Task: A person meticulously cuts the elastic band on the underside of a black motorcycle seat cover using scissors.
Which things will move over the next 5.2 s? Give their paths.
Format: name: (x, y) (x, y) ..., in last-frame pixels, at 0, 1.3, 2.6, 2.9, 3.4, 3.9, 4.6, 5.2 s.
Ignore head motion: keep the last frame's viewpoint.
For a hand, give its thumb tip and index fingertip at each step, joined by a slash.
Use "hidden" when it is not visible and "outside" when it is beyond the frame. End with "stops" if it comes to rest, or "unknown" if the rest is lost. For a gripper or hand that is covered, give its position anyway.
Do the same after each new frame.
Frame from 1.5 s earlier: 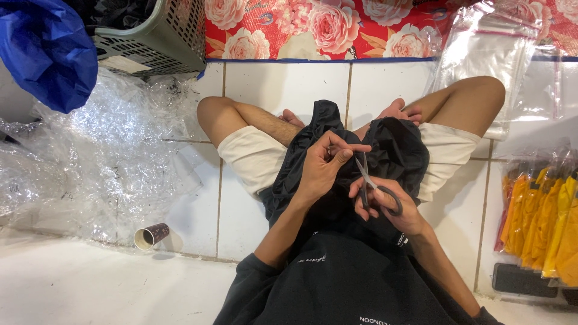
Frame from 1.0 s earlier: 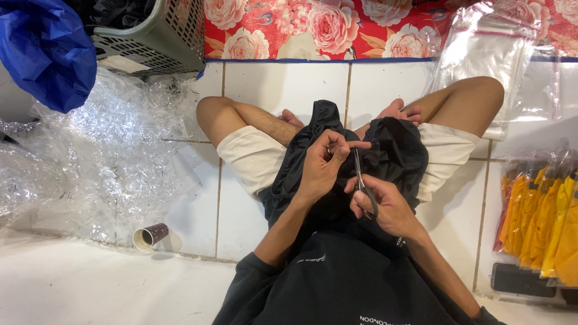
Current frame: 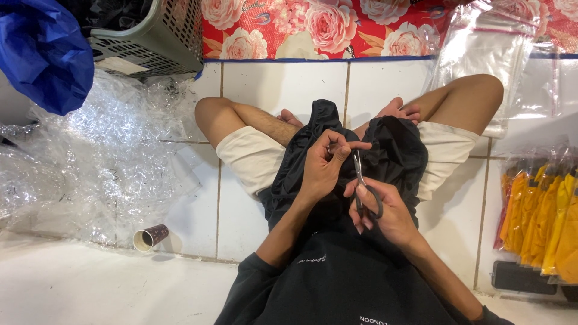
black-handled scissors: (361, 185) (395, 159) (408, 160) (411, 160) (414, 157) (414, 156) (422, 157) (412, 159)
black motorcycle seat cover: (350, 162) (329, 161) (349, 163) (350, 163) (349, 162) (348, 162) (348, 161) (346, 156)
left hand: (349, 144)/(346, 148) (352, 155)/(349, 152) (364, 162)/(364, 151) (369, 169)/(366, 151) (355, 153)/(359, 159) (355, 149)/(363, 158) (365, 161)/(365, 151) (359, 167)/(359, 177)
right hand: (358, 186)/(345, 194) (362, 164)/(377, 162) (368, 159)/(387, 158) (370, 160)/(387, 158) (371, 157)/(389, 155) (373, 157)/(390, 154) (383, 151)/(400, 151) (372, 160)/(388, 159)

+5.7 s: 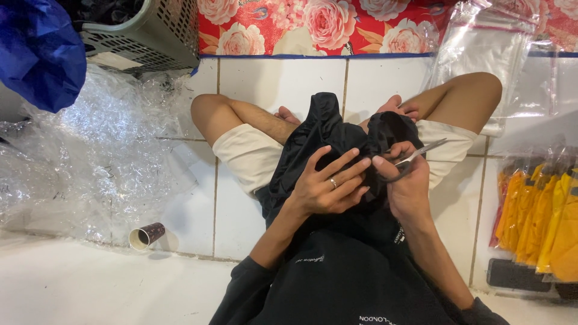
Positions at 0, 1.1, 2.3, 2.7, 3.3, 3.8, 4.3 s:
black-handled scissors: (414, 156) (416, 157) (419, 160) (421, 154) (429, 163) (423, 162) (418, 163)
left hand: (367, 184)/(362, 179) (353, 154)/(351, 157) (351, 152)/(347, 162) (351, 160)/(343, 167) (342, 156)/(336, 160) (352, 159)/(344, 154) (338, 150)/(316, 154)
right hand: (375, 157)/(391, 155) (374, 157)/(388, 155) (376, 161)/(394, 160) (388, 150)/(396, 150) (390, 152)/(411, 154) (380, 155)/(398, 156) (376, 158)/(395, 157)

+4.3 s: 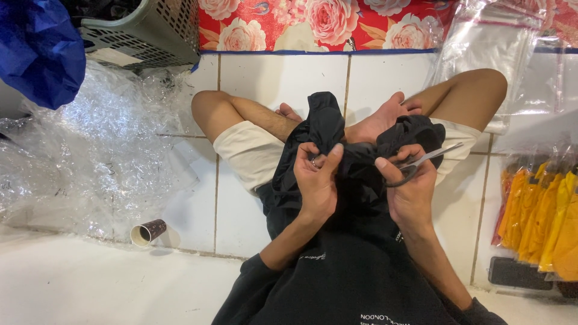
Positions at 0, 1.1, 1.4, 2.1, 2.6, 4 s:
black-handled scissors: (420, 162) (404, 180) (407, 159) (408, 164) (491, 151) (458, 167)
black motorcycle seat cover: (354, 158) (351, 153) (351, 151) (351, 151) (363, 145) (360, 142)
left hand: (339, 148)/(316, 152) (359, 160)/(356, 161) (363, 160)/(365, 167) (363, 161)/(365, 166) (352, 178)/(354, 160) (360, 200)/(369, 156)
right hand: (378, 156)/(397, 156) (360, 170)/(379, 169) (363, 166)/(379, 160) (357, 169)/(377, 164) (451, 130)/(473, 141) (415, 173)/(431, 167)

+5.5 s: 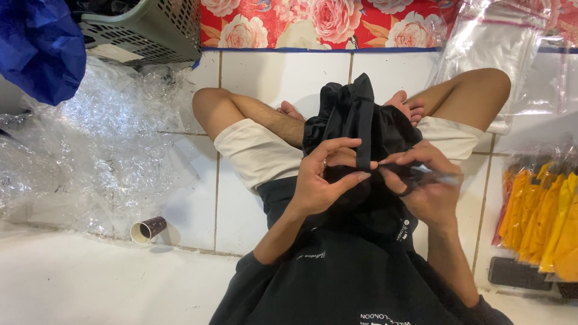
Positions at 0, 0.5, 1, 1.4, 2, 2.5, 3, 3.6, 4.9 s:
black-handled scissors: (429, 177) (396, 205) (411, 206) (413, 173) (409, 171) (406, 174) (407, 169) (411, 171) (447, 162)
black motorcycle seat cover: (361, 140) (369, 141) (371, 141) (365, 144) (368, 141) (367, 138) (368, 137) (369, 139) (365, 113)
left hand: (371, 177)/(363, 137) (363, 155)/(338, 134) (380, 179)/(379, 166) (360, 157)/(355, 149) (360, 153)/(353, 163) (362, 167)/(357, 141) (362, 158)/(359, 153) (361, 173)/(362, 171) (364, 151)/(365, 149)
right hand: (380, 169)/(397, 164) (389, 188)/(387, 188) (398, 190)/(405, 183) (375, 163)/(389, 155) (366, 163)/(386, 151) (360, 179)/(381, 152) (360, 166)/(384, 152) (366, 185)/(383, 162) (380, 150)/(410, 153)

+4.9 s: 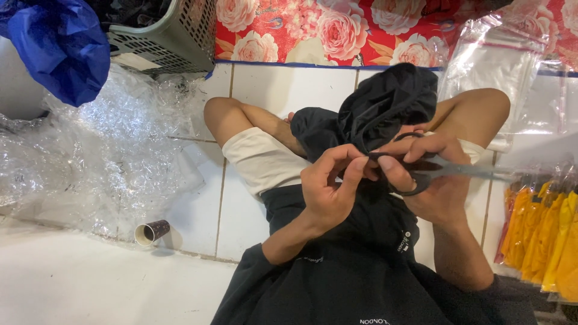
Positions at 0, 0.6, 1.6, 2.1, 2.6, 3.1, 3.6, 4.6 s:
black-handled scissors: (444, 169) (427, 164) (405, 162) (405, 161) (429, 160) (386, 203) (378, 197) (379, 194)
black motorcycle seat cover: (368, 122) (370, 135) (365, 136) (366, 138) (366, 139) (372, 138) stops
left hand: (367, 157)/(368, 155) (362, 152)/(362, 151) (363, 169)/(368, 171) (360, 164)/(363, 166) (364, 167)/(365, 167) (374, 159)/(375, 160) (374, 155)/(375, 158) (378, 157)/(379, 158)
right hand: (382, 156)/(410, 160) (385, 160)/(404, 161) (367, 178)/(380, 168) (374, 178)/(385, 167) (394, 150)/(407, 136) (379, 208)/(362, 211) (366, 199)/(354, 206) (370, 187)/(354, 200)

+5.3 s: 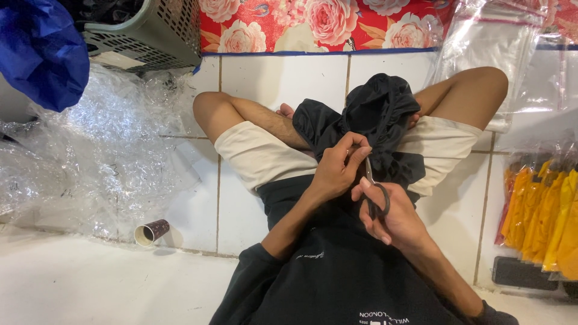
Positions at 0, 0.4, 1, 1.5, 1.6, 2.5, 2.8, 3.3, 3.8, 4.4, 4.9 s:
black-handled scissors: (372, 186) (389, 194) (425, 168) (412, 169) (408, 171) (409, 168) (412, 168) (385, 194) (380, 190) stops
black motorcycle seat cover: (364, 127) (362, 127) (360, 133) (348, 137) (349, 137) (355, 129) (356, 129) (358, 130) (359, 130) (360, 130) (363, 130)
left hand: (367, 147)/(367, 148) (364, 147)/(365, 150) (291, 118)/(305, 127) (158, 96)/(163, 96) (183, 115)/(170, 86) (368, 165)/(370, 159) (369, 161)/(369, 160) (374, 159)/(377, 157) (380, 156)/(380, 156) stops
right hand: (364, 179)/(350, 198) (388, 197)/(368, 209) (394, 159)/(405, 158) (381, 163)/(394, 161) (379, 163)/(391, 161) (376, 166)/(391, 161) (376, 166)/(391, 162) (371, 198)/(359, 203) (369, 188)/(355, 197) (366, 182)/(354, 195) (364, 184)/(357, 201)

